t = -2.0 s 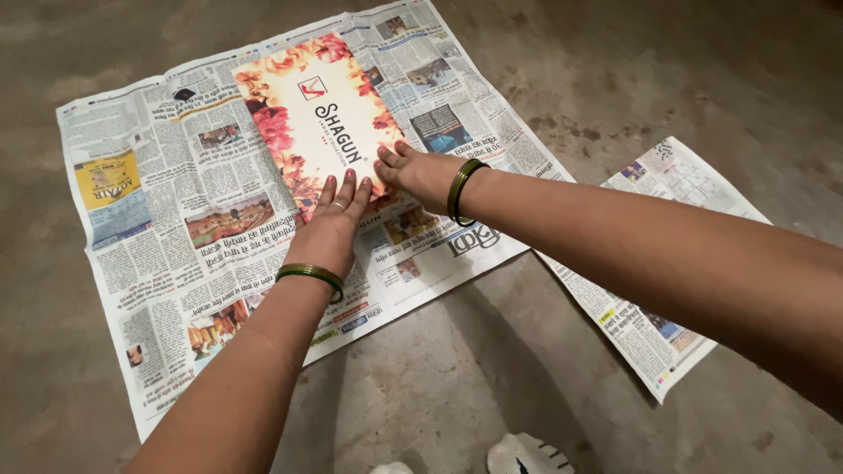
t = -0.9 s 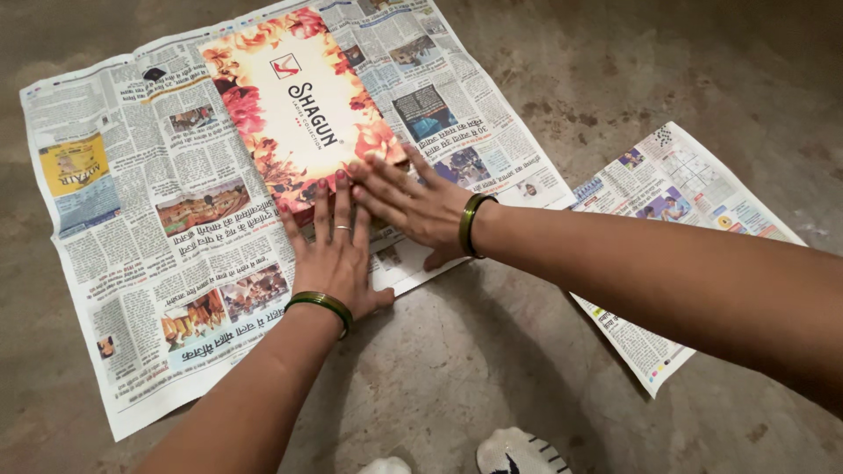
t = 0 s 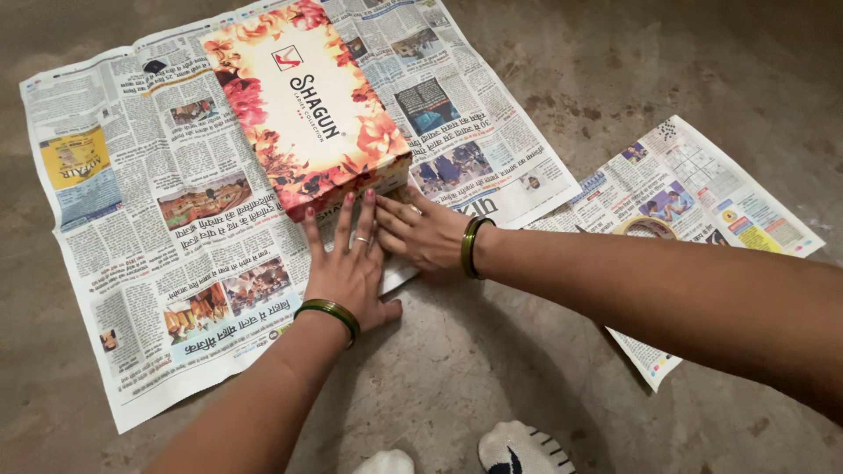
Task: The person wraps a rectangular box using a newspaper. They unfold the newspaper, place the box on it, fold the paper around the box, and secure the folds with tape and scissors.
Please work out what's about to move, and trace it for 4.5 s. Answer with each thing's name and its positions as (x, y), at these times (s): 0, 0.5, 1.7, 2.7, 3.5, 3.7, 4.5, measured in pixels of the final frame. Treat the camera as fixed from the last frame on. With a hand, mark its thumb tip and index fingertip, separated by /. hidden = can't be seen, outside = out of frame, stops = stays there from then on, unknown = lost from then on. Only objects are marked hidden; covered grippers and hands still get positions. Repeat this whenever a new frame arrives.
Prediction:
left hand: (397, 309)/(372, 221) (370, 256)/(363, 208) (352, 246)/(347, 215) (333, 207)/(331, 192) (333, 204)/(328, 171) (316, 226)/(300, 189) (235, 328)/(262, 276)
right hand: (404, 256)/(375, 222) (399, 228)/(401, 221) (489, 232)/(432, 188) (502, 113)/(502, 106) (374, 174)/(366, 159) (377, 178)/(370, 167) (375, 172)/(365, 160)

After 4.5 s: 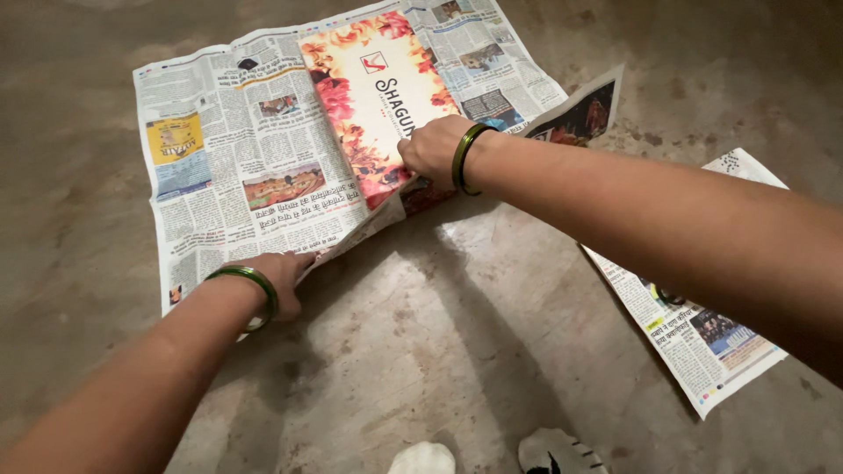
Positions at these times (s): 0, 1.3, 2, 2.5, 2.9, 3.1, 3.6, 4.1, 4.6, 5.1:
large newspaper sheet: (345, 158) (345, 164) (345, 162) (343, 162) (345, 158) (345, 158) (339, 157) (336, 154) (336, 148) (329, 145)
left hand: (286, 307)/(312, 261) (165, 287)/(176, 281) (170, 298)/(185, 278) (87, 259)/(100, 249) (156, 287)/(154, 279) (218, 237)/(219, 218) (175, 249)/(169, 227) (362, 199)/(339, 173) (364, 196)/(357, 181) (351, 192)/(339, 183)
right hand: (428, 167)/(419, 154) (445, 171)/(436, 164) (442, 177)/(437, 163) (441, 176)/(436, 163) (439, 176)/(436, 161) (439, 179)/(436, 163) (444, 177)/(436, 167) (433, 173)/(428, 162) (432, 163)/(435, 154) (472, 168)/(455, 137)

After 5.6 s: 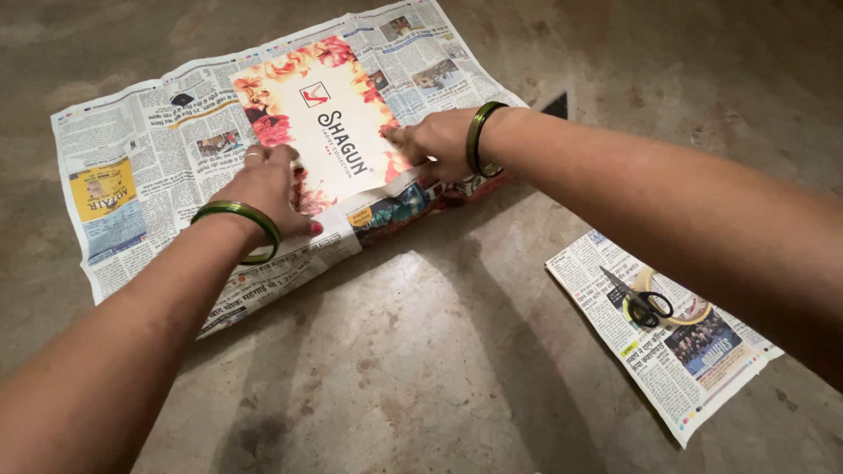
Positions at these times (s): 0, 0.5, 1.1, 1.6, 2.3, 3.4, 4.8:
large newspaper sheet: (285, 184) (286, 189) (294, 197) stops
left hand: (315, 234)/(292, 177) (313, 239)/(276, 152) (306, 251)/(294, 194) (322, 231)/(335, 165) (379, 268)/(421, 215) (385, 307)/(425, 205) (390, 287)/(427, 208)
right hand: (429, 177)/(414, 171) (431, 190)/(441, 175) (441, 197)/(446, 185) (440, 196)/(441, 184) (444, 202)/(446, 184) (516, 168)/(514, 157) (478, 89)/(471, 86)

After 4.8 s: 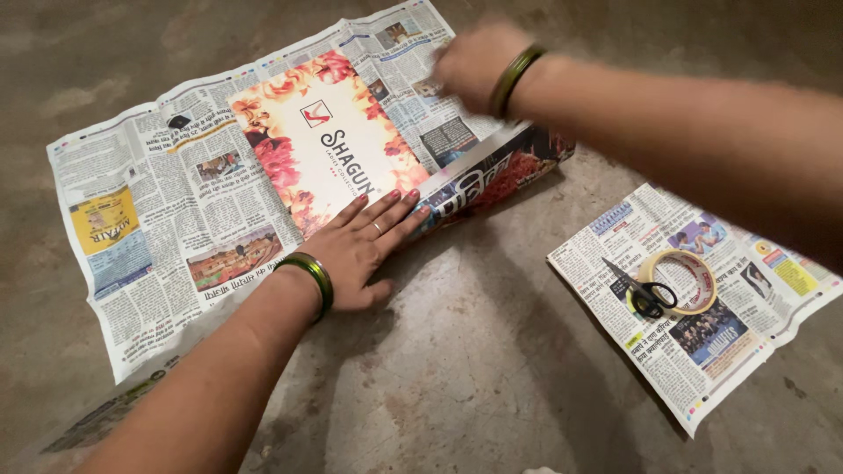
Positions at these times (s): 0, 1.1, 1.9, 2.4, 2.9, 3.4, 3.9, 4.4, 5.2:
large newspaper sheet: (287, 204) (288, 210) (303, 219) (300, 220) (300, 220) (301, 220) (299, 218) (298, 212) (303, 221)
left hand: (386, 289)/(420, 209) (349, 239)/(270, 168) (353, 257)/(279, 179) (342, 275)/(267, 186) (332, 283)/(299, 192) (327, 282)/(303, 197) (312, 298)/(298, 200) (329, 256)/(299, 181) (401, 341)/(393, 239)
right hand: (468, 88)/(461, 85) (428, 203)/(393, 124) (428, 217)/(393, 166) (413, 219)/(362, 174) (412, 223)/(368, 188) (419, 236)/(409, 221) (417, 227)/(401, 210) stops

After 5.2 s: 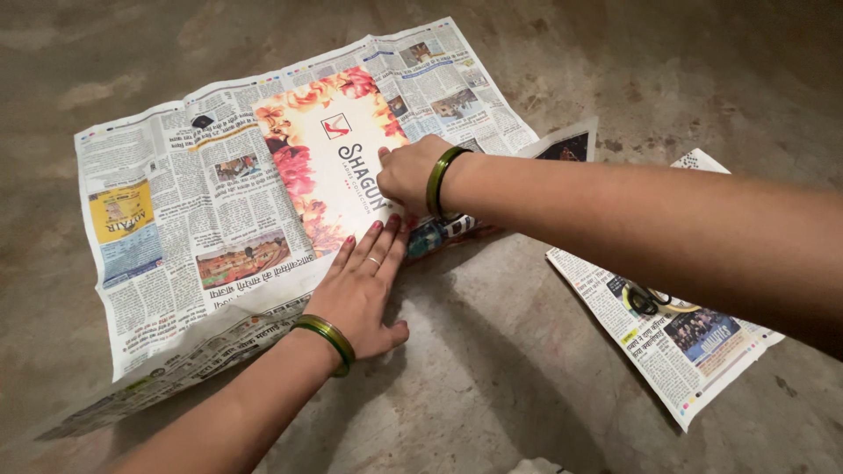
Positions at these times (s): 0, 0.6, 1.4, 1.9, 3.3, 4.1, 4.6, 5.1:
large newspaper sheet: (310, 211) (303, 205) (300, 197) (302, 198) (300, 196) (297, 195) (299, 197) (434, 171)
left hand: (403, 329)/(397, 230) (403, 315)/(381, 213) (397, 308)/(380, 197) (397, 308)/(383, 200) (392, 260)/(383, 202) (388, 266)/(376, 203) (394, 260)/(377, 193) (391, 215)/(381, 149)
right hand: (418, 215)/(406, 197) (401, 205)/(382, 174) (427, 262)/(406, 178) (418, 266)/(417, 181) (438, 272)/(397, 195) (429, 254)/(397, 194) (410, 275)/(393, 185) (401, 209)/(397, 147)

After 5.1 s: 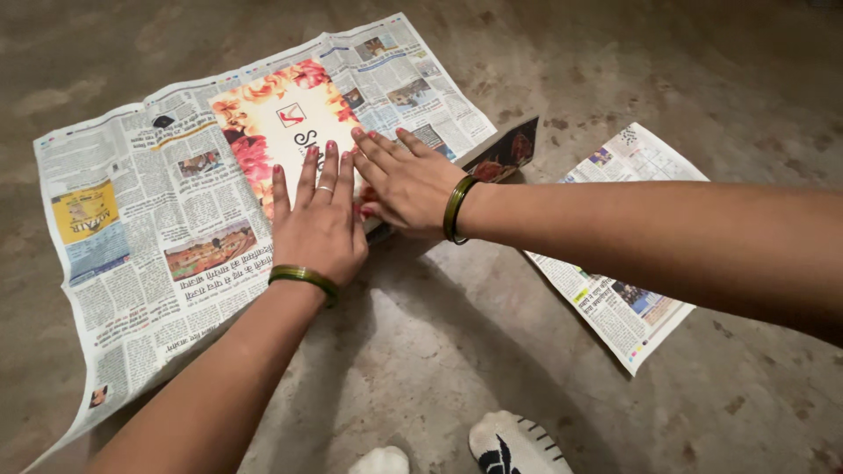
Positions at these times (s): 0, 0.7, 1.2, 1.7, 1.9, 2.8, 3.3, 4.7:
roll of tape: hidden (622, 237) (622, 237) (622, 237) (622, 237) (637, 229) (638, 230) (553, 109)
black-handled scissors: hidden (583, 253) (583, 253) (583, 253) (583, 253) (593, 257) (601, 259) (536, 150)
left hand: (356, 216)/(343, 155) (466, 187)/(473, 131) (572, 229)/(588, 174) (565, 251)/(607, 219) (569, 244)/(601, 223) (572, 247)/(609, 222) (580, 247)/(609, 237) (512, 152)/(522, 152)
right hand: (365, 210)/(359, 152) (484, 176)/(496, 141) (605, 205)/(621, 180) (609, 261)/(618, 228) (601, 267)/(615, 242) (624, 264)/(626, 247) (625, 265)/(623, 254) (550, 151)/(563, 142)

